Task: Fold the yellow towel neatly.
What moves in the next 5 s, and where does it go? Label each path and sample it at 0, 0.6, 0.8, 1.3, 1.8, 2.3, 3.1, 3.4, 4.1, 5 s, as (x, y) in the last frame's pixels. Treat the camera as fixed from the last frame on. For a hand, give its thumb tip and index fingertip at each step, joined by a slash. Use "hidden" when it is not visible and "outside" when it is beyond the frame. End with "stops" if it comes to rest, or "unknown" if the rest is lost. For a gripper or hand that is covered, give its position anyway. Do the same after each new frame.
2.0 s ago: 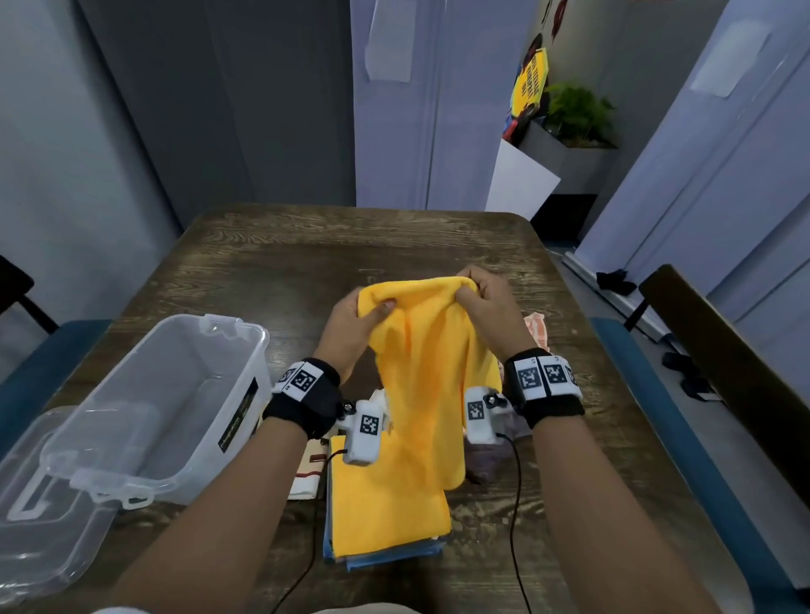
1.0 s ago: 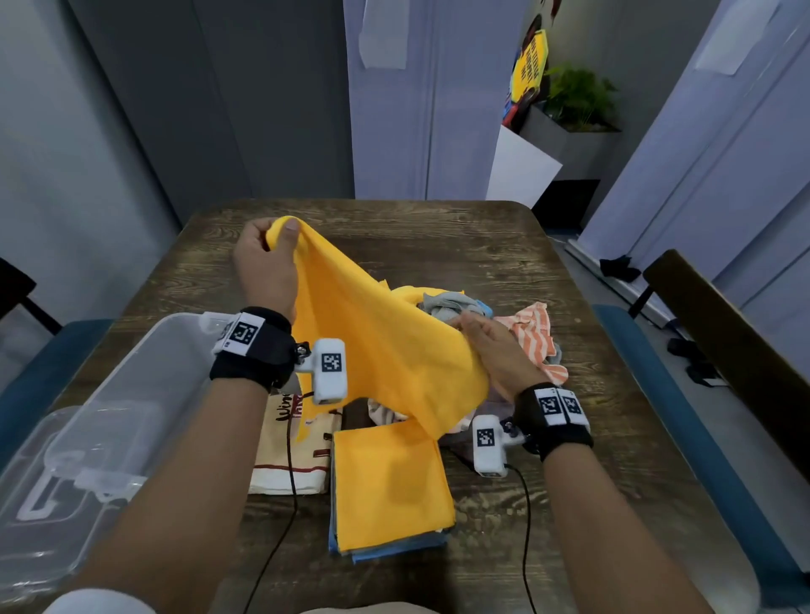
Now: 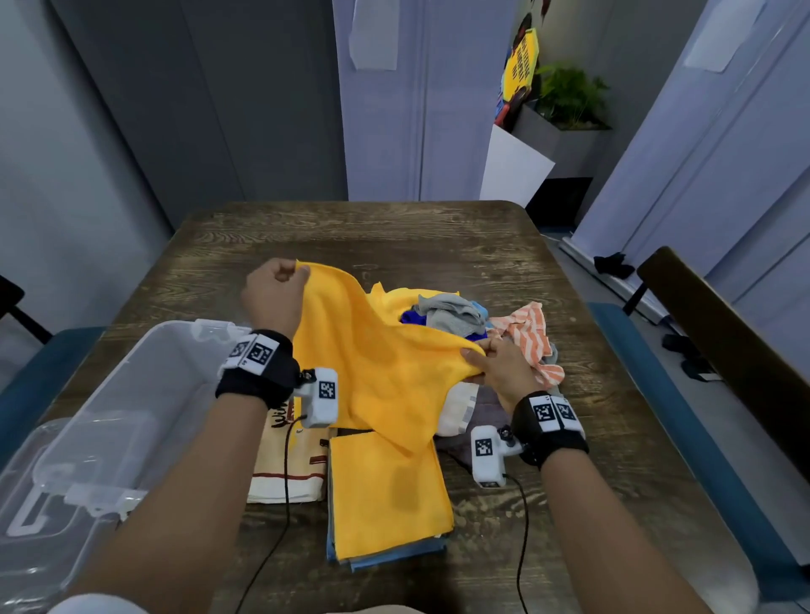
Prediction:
yellow towel: (377, 361) (401, 380) (401, 395) (404, 444) (403, 439) (392, 313) (375, 329) (395, 310) (399, 335) (384, 351)
left hand: (306, 264)/(302, 270) (331, 304)/(333, 312) (364, 317)/(364, 325) (429, 381)/(433, 378) (420, 372)/(430, 368) (355, 241)/(363, 243) (305, 257)/(311, 259) (314, 263)/(312, 248) (383, 239)/(372, 246) (389, 269)/(385, 283)
right hand: (463, 351)/(466, 355) (476, 368)/(479, 384) (455, 373)/(455, 384) (430, 388)/(431, 375) (445, 377)/(436, 370) (435, 322)/(439, 303) (435, 268)/(427, 276) (428, 266)/(417, 272) (403, 323)/(402, 314) (434, 345)/(419, 380)

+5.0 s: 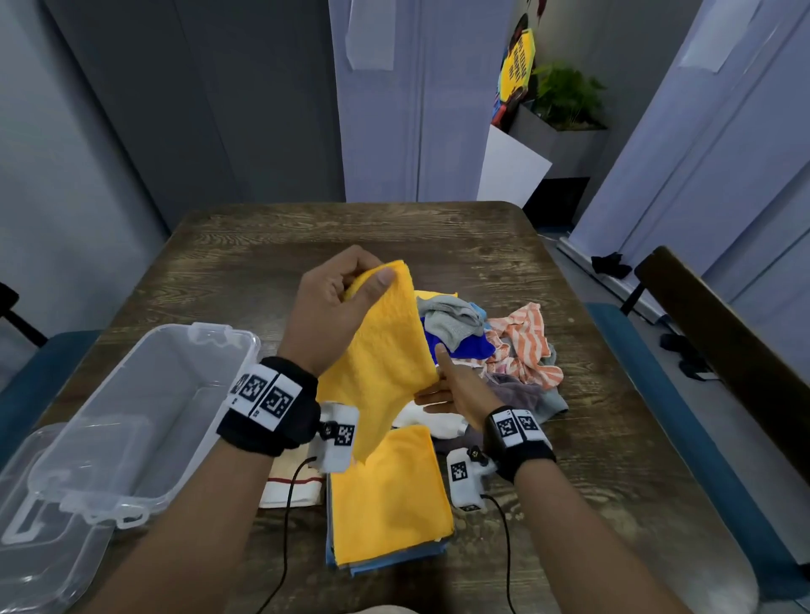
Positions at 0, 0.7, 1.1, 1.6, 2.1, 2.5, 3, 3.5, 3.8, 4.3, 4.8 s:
yellow towel: (382, 354) (395, 373) (399, 383) (405, 381) (365, 335) (387, 330) (388, 349) (399, 367) (402, 369) (389, 343) (388, 341)
left hand: (387, 273)/(384, 287) (374, 300)/(381, 307) (381, 305)/(392, 306) (378, 298)/(412, 304) (329, 255)/(329, 269) (321, 271)/(315, 284) (323, 286)/(316, 300) (386, 303)/(382, 279) (401, 305)/(402, 308) (366, 287)/(345, 308) (356, 274)/(367, 288)
right hand: (433, 348)/(418, 383) (421, 358)/(398, 330) (418, 359)/(392, 335) (418, 347)/(401, 336) (403, 344)/(406, 353) (440, 297)/(451, 280) (438, 293)/(426, 304) (407, 302)/(398, 321) (427, 292)/(408, 301) (424, 320)/(424, 326) (430, 308)/(427, 332)

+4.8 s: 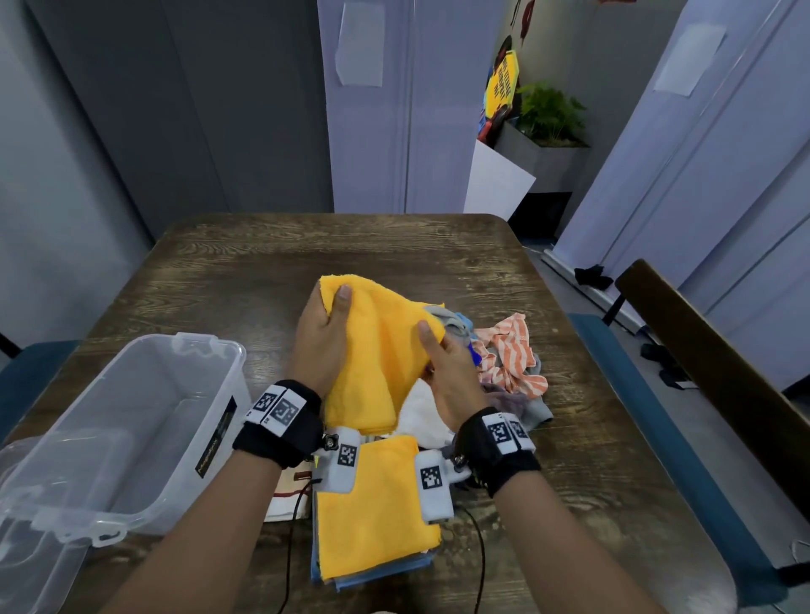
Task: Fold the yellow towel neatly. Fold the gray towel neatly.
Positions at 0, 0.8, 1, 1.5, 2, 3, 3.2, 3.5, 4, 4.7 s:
yellow towel: (376, 351) (383, 499) (376, 510) stops
gray towel: (451, 320) (451, 320) (451, 320) (451, 320) (451, 320) (451, 320) (451, 320) (439, 321) (431, 300) (402, 378)
left hand: (344, 284)/(355, 298) (334, 449)/(320, 447) (331, 468)/(317, 470) (330, 456)/(311, 460) (333, 454)/(314, 464) (422, 470)/(389, 431) (420, 469)/(389, 434) (418, 474)/(388, 436) (417, 471)/(389, 435) (392, 299)/(388, 277)
right hand: (417, 318)/(415, 341) (413, 433)/(417, 440) (405, 451)/(411, 459) (399, 440)/(409, 450) (401, 444)/(411, 452) (441, 363)/(446, 373) (448, 350)/(456, 348) (445, 354)/(450, 360) (448, 300)/(457, 305) (388, 250)/(377, 249)

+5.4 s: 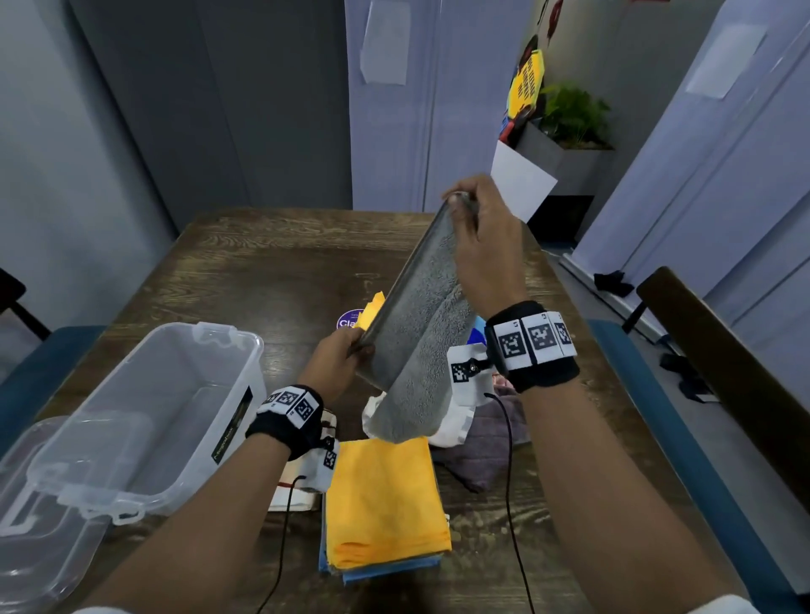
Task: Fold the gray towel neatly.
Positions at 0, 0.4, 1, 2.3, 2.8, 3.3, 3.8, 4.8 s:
gray towel: (418, 329) (405, 335) (401, 325) (404, 355) (381, 308) (360, 310) (369, 305) (389, 332)
left hand: (369, 348)/(366, 355) (294, 306)/(304, 300) (277, 259)/(295, 256) (415, 276)/(433, 266) (382, 240)/(371, 234) (344, 211)/(340, 211) (284, 206)/(283, 212) (353, 244)/(358, 221)
right hand: (457, 200)/(452, 201) (515, 233)/(507, 232) (552, 264)/(543, 261) (410, 271)/(406, 272) (407, 287)/(402, 283) (375, 335)/(372, 316) (409, 246)/(427, 243) (408, 246)/(406, 236)

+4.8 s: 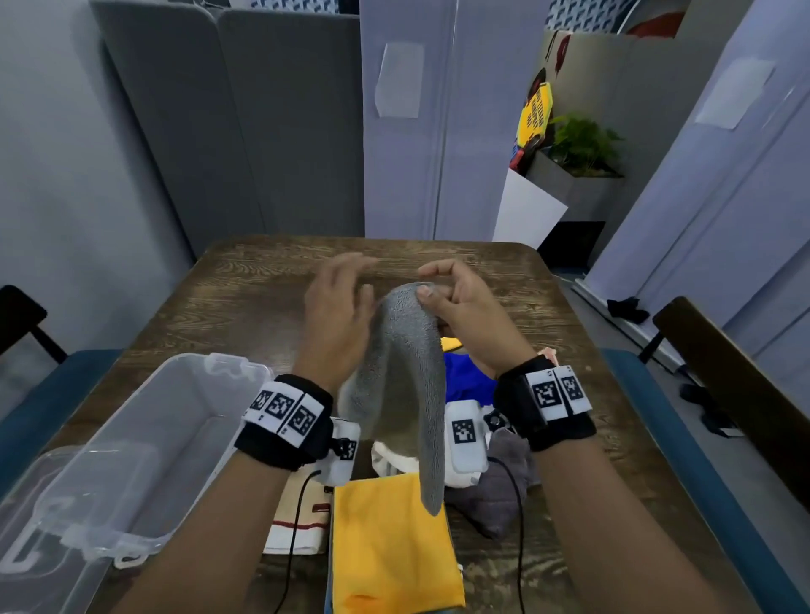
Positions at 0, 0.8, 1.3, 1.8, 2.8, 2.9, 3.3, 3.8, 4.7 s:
gray towel: (402, 373) (364, 341) (368, 369) (378, 416) (410, 447) (411, 441) (412, 405) (412, 419) (398, 436)
left hand: (367, 286)/(373, 262) (353, 197)/(340, 212) (280, 246)/(278, 268) (338, 307)/(331, 316) (422, 421)/(428, 403) (408, 400)/(420, 392) (382, 349)/(391, 345) (355, 364)/(347, 380) (371, 371)/(369, 383)
right hand: (422, 289)/(421, 277) (414, 407)/(411, 416) (455, 390)/(458, 390) (443, 426)/(448, 430) (435, 414)/(427, 393) (427, 409)/(429, 391) (457, 384)/(445, 377) (438, 367)/(444, 368) (417, 448)/(424, 439)

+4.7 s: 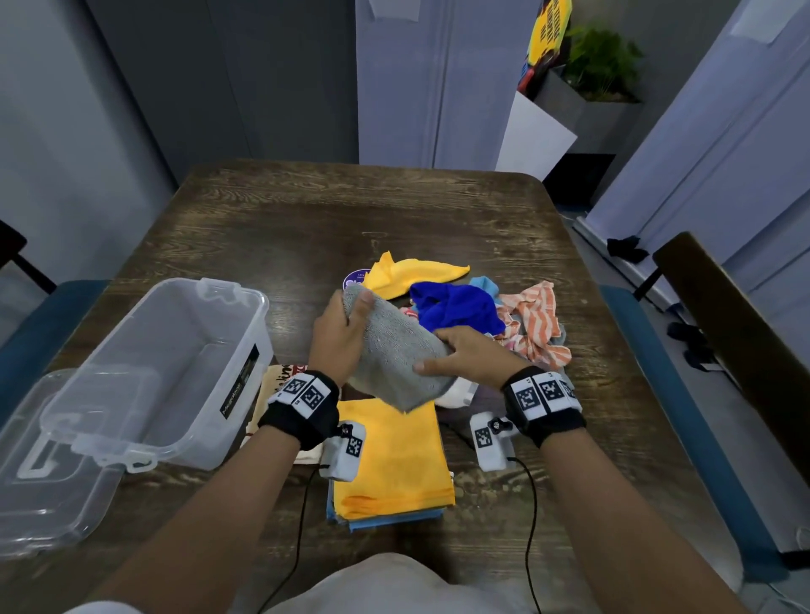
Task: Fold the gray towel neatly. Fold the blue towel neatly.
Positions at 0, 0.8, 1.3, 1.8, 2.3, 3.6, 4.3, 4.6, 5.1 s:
gray towel: (395, 354) (398, 407) (390, 451) (386, 460) (391, 464) stops
royal blue towel: (456, 308) (456, 308) (456, 308) (456, 308) (456, 308) (448, 305) (418, 281) (414, 354) (389, 348)
left hand: (367, 290)/(365, 304) (354, 367)/(344, 379) (347, 415)/(334, 424) (348, 422)/(329, 431) (415, 426)/(394, 397) (413, 428)/(393, 399) (408, 338)/(371, 297) (381, 313)/(394, 284) (376, 291)/(371, 267)
right hand: (413, 366)/(420, 359) (443, 357)/(446, 368) (420, 399)/(428, 407) (417, 404)/(428, 410) (423, 400)/(428, 410) (465, 322)/(463, 305) (449, 217)/(441, 222) (413, 266)/(412, 258) (408, 281)/(398, 292)

